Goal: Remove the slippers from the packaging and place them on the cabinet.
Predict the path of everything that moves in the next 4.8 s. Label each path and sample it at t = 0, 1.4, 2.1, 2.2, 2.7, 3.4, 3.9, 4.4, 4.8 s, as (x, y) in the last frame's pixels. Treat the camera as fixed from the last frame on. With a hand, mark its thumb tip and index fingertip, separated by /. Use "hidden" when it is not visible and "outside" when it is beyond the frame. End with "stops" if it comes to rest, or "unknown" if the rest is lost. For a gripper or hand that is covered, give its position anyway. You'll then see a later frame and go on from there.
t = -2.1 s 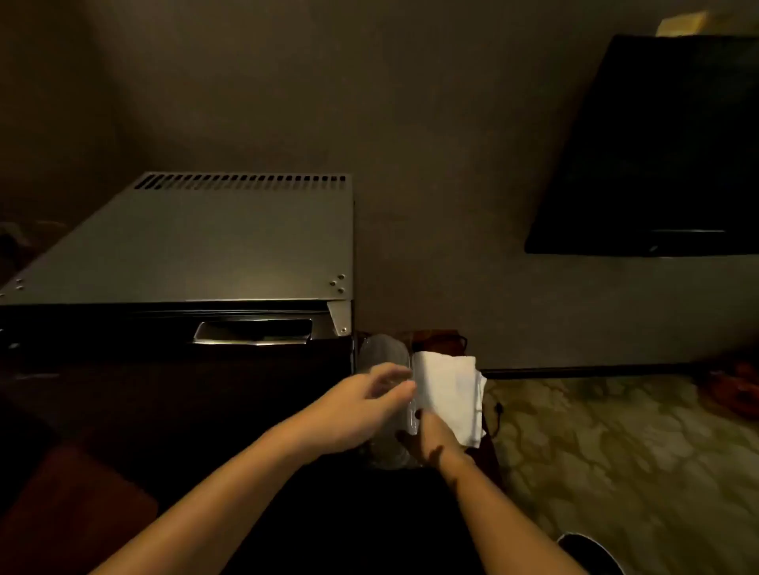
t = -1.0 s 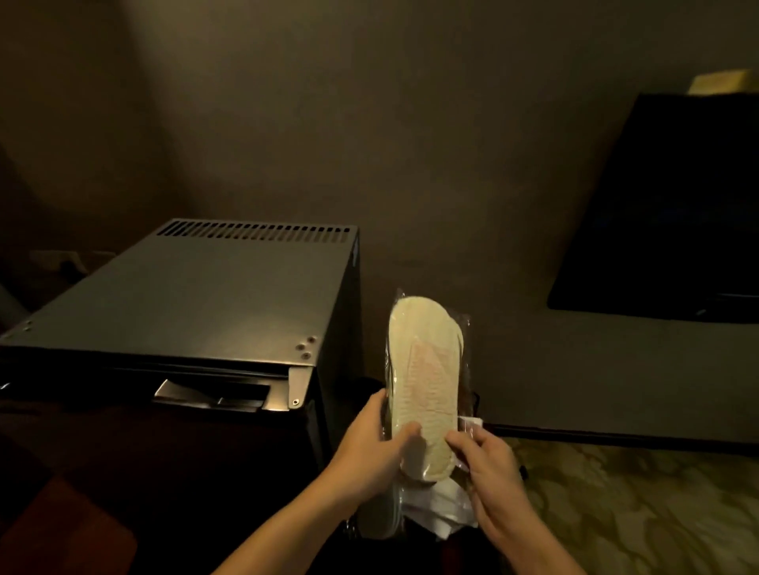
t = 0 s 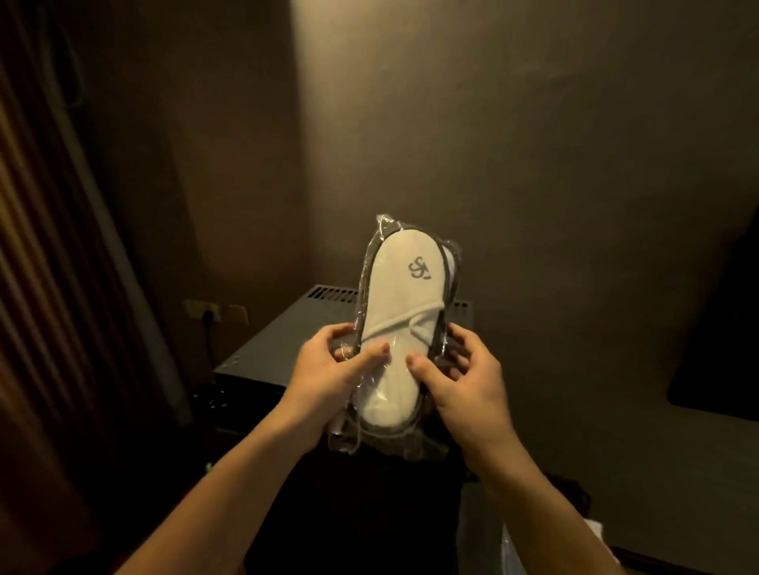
white slippers with dark trim: (401, 330) (283, 331) (283, 331) (283, 331) (283, 331) (283, 331) (283, 331) (283, 331) (298, 335)
white slippers with white trim: (480, 533) (480, 533) (503, 549) (499, 544) (522, 442) (456, 338) (335, 346) (337, 342) (343, 343)
clear plastic slipper bag: (398, 336) (275, 337) (275, 337) (275, 337) (275, 337) (275, 337) (275, 337) (275, 337) (295, 341)
clear plastic slipper bag: (480, 533) (480, 533) (503, 549) (500, 544) (521, 439) (458, 344) (334, 348) (339, 345) (342, 345)
left hand: (389, 348)/(368, 334) (612, 423)/(590, 373) (512, 503)/(497, 492) (499, 498)/(490, 491) (537, 482)/(517, 475) (445, 354)/(428, 321) (335, 349)/(341, 332) (327, 336)/(339, 308) (302, 343)/(315, 316)
right hand: (407, 359)/(435, 322) (574, 456)/(578, 463) outside outside (532, 529)/(525, 502) (462, 359)/(466, 360) (355, 350)/(388, 349) (376, 334)/(414, 337) (329, 357)/(366, 323)

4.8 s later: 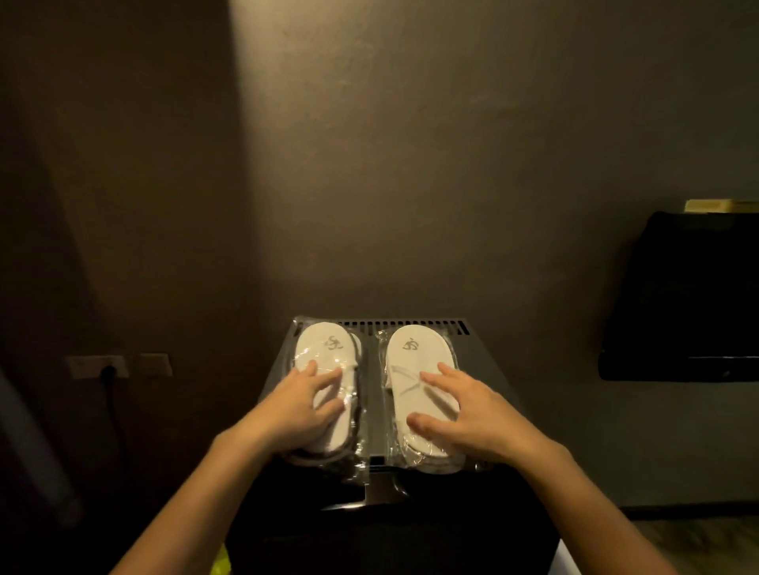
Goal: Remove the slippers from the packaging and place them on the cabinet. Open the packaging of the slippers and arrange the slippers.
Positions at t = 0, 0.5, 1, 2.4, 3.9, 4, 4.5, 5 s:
white slippers with dark trim: (324, 389) (355, 374) (397, 366) stops
white slippers with white trim: (423, 394) (424, 378) (429, 375) (429, 375) (439, 321) (441, 321) (485, 327) (468, 322)
clear plastic slipper bag: (324, 397) (354, 383) (399, 382) stops
clear plastic slipper bag: (423, 397) (426, 381) (432, 378) (432, 378) (441, 326) (442, 326) (486, 329) (466, 322)
left hand: (346, 400)/(344, 363) (381, 383)/(374, 355) (421, 388)/(433, 364) (434, 381)/(443, 398) (439, 316)/(428, 315) (440, 315)/(430, 311) (395, 308)/(355, 253) (387, 299)/(388, 321)
right hand: (406, 413)/(418, 363) (406, 396)/(416, 359) (448, 398)/(443, 372) (468, 417)/(465, 419) (593, 402)/(588, 355) (557, 412)/(541, 366) (569, 357)/(553, 346) (577, 315)/(571, 284)

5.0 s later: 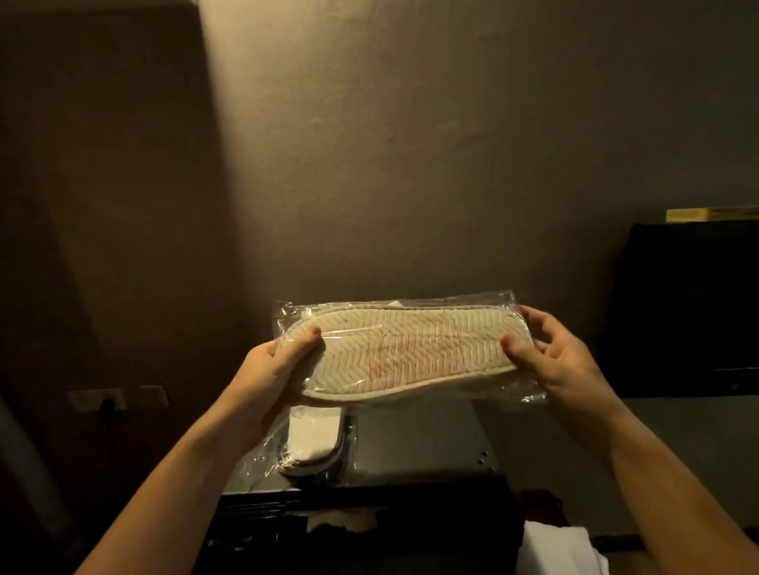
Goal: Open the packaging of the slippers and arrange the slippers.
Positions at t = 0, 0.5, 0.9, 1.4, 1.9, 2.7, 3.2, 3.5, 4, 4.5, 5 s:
white slippers with white trim: (406, 351) (455, 369) (412, 358) (425, 340) (385, 372) (355, 351) (334, 343) (360, 348) (394, 356) (409, 363) (443, 375)
clear plastic slipper bag: (406, 351) (456, 369) (411, 353) (425, 337) (384, 375) (362, 363) (339, 354) (348, 349) (354, 341) (311, 313) (270, 304)
left hand: (320, 332)/(330, 352) (477, 361)/(445, 344) (315, 376)/(322, 343) (318, 344)/(323, 361) (400, 376)/(414, 384) (367, 354)/(376, 353) (355, 348)/(368, 345) (358, 343)/(365, 337) (399, 347)/(400, 353) (391, 346)/(393, 346) (342, 324)/(339, 323)
right hand: (507, 341)/(508, 309) (494, 354)/(482, 339) (523, 351)/(526, 301) (489, 352)/(511, 310) (432, 397)/(420, 357) (435, 440)/(420, 433) (411, 411)/(411, 383) (437, 400)/(438, 384) (468, 400)/(465, 388) (489, 408)/(482, 395) (528, 415)/(519, 401)

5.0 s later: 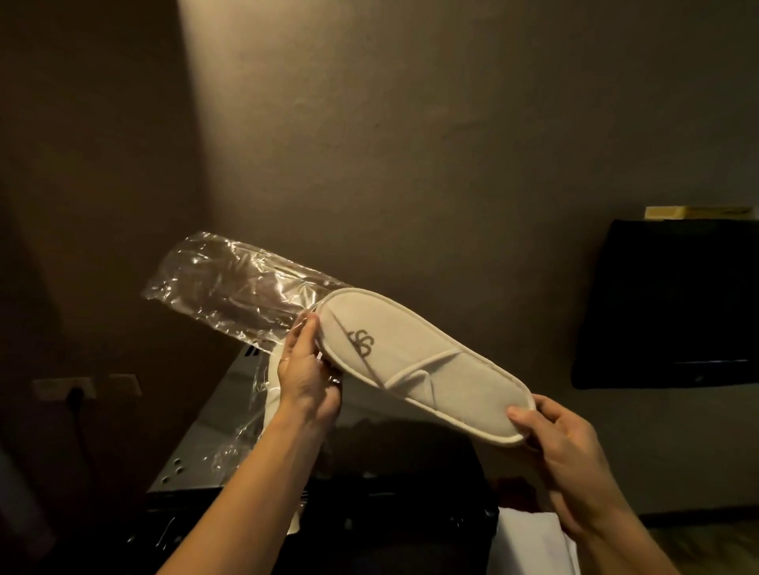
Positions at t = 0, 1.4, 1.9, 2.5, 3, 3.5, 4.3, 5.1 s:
white slippers with dark trim: (275, 397) (275, 397) (275, 397) (242, 407) (172, 394) (97, 380) (17, 438) (149, 432)
white slippers with white trim: (423, 366) (428, 377) (416, 406) (279, 432) stops
clear plastic slipper bag: (256, 421) (256, 421) (256, 421) (206, 420) (51, 433) outside outside outside
clear plastic slipper bag: (243, 290) (404, 378) (402, 396) (279, 430) stops
left hand: (321, 314)/(319, 312) (414, 393)/(422, 395) (383, 393)/(373, 410) (268, 401)/(245, 440) (283, 399)/(286, 399) (273, 376)/(273, 382) (238, 379)/(251, 366) (206, 344)/(222, 327)
right hand: (507, 407)/(499, 393) (427, 380)/(435, 402) (423, 404)/(449, 406) (265, 463)/(278, 437) (268, 465)/(275, 451) (342, 428)/(349, 403) (333, 404)/(332, 415) (375, 415)/(377, 409)

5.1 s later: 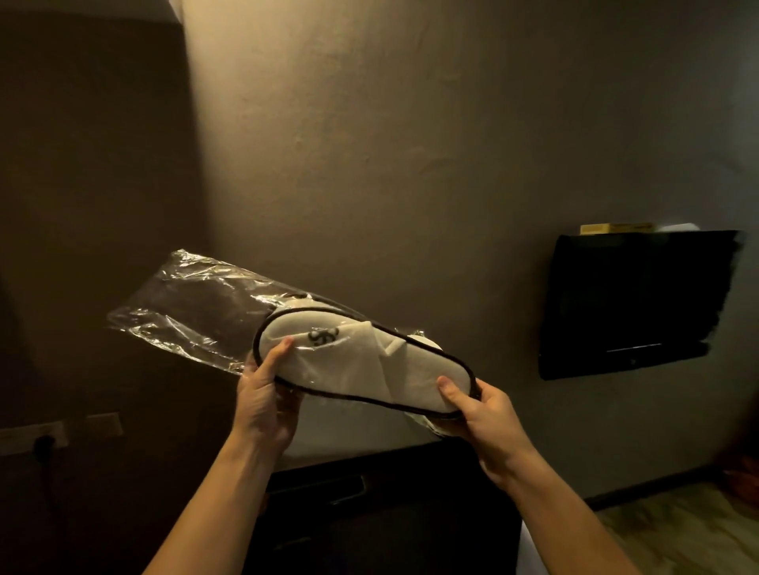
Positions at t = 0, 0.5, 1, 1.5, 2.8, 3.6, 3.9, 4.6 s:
white slippers with dark trim: (365, 359) (372, 365) (375, 367) (376, 365) (339, 377) (332, 398) (339, 401) (340, 391)
white slippers with white trim: (425, 356) (425, 356) (425, 356) (425, 356) (425, 356) (425, 356) (438, 373) (436, 356)
clear plastic slipper bag: (231, 320) (238, 322) (216, 316) (201, 313) (327, 365) (321, 395) (332, 392) (341, 383)
clear plastic slipper bag: (420, 350) (420, 350) (420, 350) (420, 350) (420, 350) (420, 350) (423, 369) (418, 360)
left hand: (288, 340)/(285, 330) (325, 345)/(330, 338) (312, 341)/(308, 331) (302, 338)/(301, 326) (340, 382)/(350, 372) (334, 406)/(312, 421) (345, 391)/(305, 373) (369, 402)/(330, 380)
right hand: (438, 381)/(434, 379) (442, 387)/(438, 385) (444, 391)/(440, 389) (446, 388)/(442, 388) (385, 382)/(389, 388) (351, 394)/(372, 408) (419, 354)/(441, 347) (400, 408)/(421, 374)

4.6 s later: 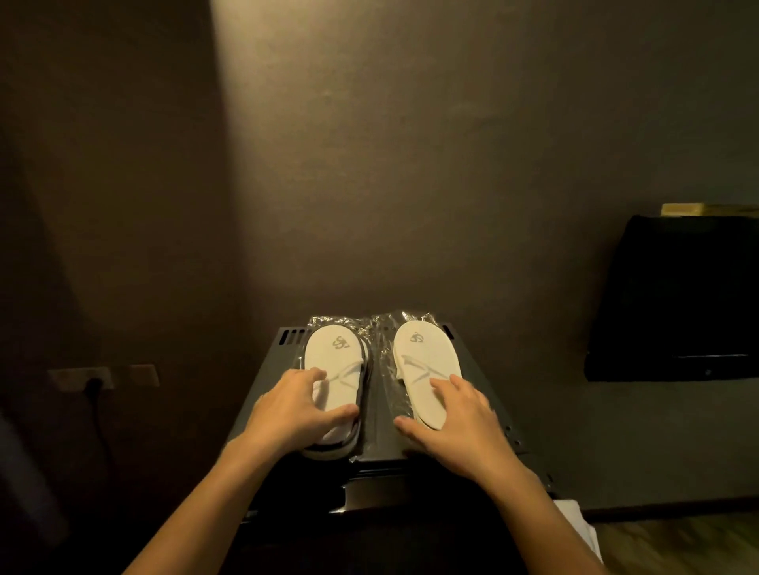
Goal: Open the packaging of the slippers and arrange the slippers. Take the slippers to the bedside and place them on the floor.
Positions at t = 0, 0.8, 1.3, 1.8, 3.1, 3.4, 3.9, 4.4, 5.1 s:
white slippers with white trim: (428, 377) (477, 374) (532, 341) (680, 293) (672, 312) outside hidden hidden hidden
clear plastic slipper bag: (415, 370) (435, 366) (435, 366) (435, 366) (435, 366) (435, 366) hidden hidden hidden
left hand: (363, 403)/(328, 370) (424, 396)/(423, 410) (443, 391)/(432, 372) (467, 364)/(444, 344) (488, 370)/(487, 363) (616, 419)/(612, 407) outside unknown
right hand: (398, 415)/(432, 374) (447, 397)/(470, 411) (462, 381)/(478, 361) (497, 375)/(508, 344) (544, 387)/(545, 375) (684, 455)/(686, 444) outside unknown

